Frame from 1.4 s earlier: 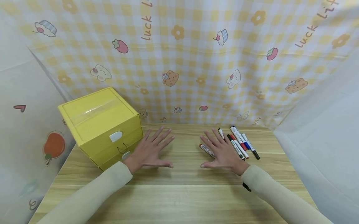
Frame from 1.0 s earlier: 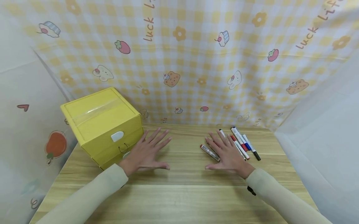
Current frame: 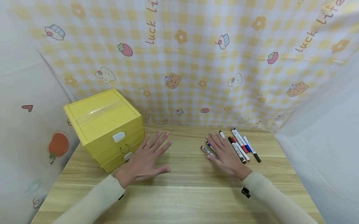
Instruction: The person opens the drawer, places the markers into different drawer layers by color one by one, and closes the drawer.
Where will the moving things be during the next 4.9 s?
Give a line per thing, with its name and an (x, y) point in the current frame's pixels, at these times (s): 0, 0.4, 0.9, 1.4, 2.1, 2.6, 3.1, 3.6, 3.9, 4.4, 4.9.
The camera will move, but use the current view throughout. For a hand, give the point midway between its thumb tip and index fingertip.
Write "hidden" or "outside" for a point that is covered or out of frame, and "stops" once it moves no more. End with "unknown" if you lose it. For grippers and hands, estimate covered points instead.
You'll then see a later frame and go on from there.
yellow drawer box: (107, 129) (107, 129) (107, 129) (107, 129) (107, 129) (107, 129) (112, 130) (121, 131) (127, 132) (138, 132) (151, 133)
yellow top drawer with white handle: (117, 138) (117, 138) (117, 138) (117, 138) (117, 138) (117, 137) (122, 138) (131, 141) (137, 142) (146, 143) (158, 146)
left hand: (169, 156) (166, 152) (117, 139) (74, 135) (73, 132) (75, 131) (81, 133) (92, 134) (98, 134) (109, 134) (123, 134)
right hand: (205, 146) (193, 140) (171, 130) (151, 131) (139, 129) (139, 129) (144, 130) (152, 132) (158, 134) (167, 137) (179, 142)

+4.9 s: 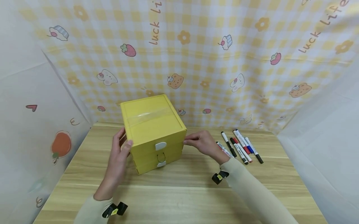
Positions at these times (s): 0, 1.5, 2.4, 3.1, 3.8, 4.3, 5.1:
yellow drawer box: (153, 133) (179, 130) (184, 128) stops
yellow top drawer with white handle: (160, 146) (180, 143) (185, 140) stops
left hand: (125, 133) (151, 122) (158, 120) (154, 125) (156, 127) (156, 127) (154, 130)
right hand: (181, 142) (201, 148) (206, 147) (207, 151) (190, 144) stops

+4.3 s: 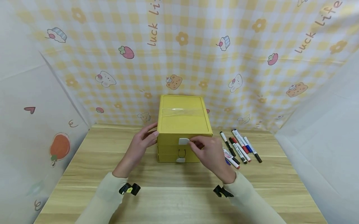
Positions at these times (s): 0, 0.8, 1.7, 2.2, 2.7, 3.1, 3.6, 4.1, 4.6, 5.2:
yellow top drawer with white handle: (184, 141) (184, 142) (184, 147) (185, 149) (185, 153) (185, 156) (185, 159) stops
right hand: (187, 143) (188, 144) (189, 152) (189, 159) (189, 167) (190, 174) (190, 181) (190, 186) (196, 182) (219, 144)

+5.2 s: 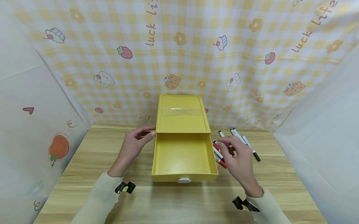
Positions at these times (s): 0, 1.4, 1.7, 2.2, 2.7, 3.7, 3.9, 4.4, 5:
white marker with blue cap: (219, 154) (219, 154) (219, 154) (219, 153) (220, 150) (222, 146) (222, 145) (224, 142) (225, 136)
right hand: (217, 143) (221, 157) (221, 158) (220, 158) (222, 156) (224, 151) (224, 150) (227, 145) (229, 141)

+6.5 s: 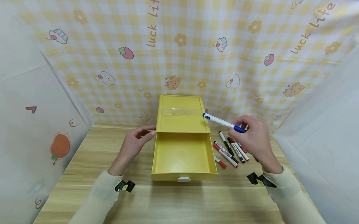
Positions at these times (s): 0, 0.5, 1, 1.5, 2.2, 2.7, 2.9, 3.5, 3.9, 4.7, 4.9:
white marker with blue cap: (224, 123) (211, 126) (195, 131) (182, 136) (177, 145) (176, 155) (176, 158) (173, 161) stops
right hand: (231, 129) (218, 130) (201, 133) (188, 137) (183, 147) (182, 159) (180, 162) (179, 163) (185, 158) (211, 143) (216, 144)

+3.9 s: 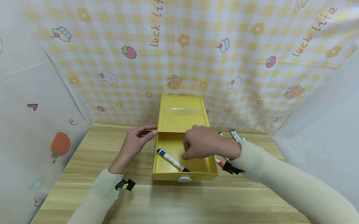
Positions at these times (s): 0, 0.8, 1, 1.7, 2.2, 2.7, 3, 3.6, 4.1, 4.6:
right hand: (186, 158) (212, 144) (217, 145) (232, 144) (243, 145) (246, 146) (245, 147) (244, 148) stops

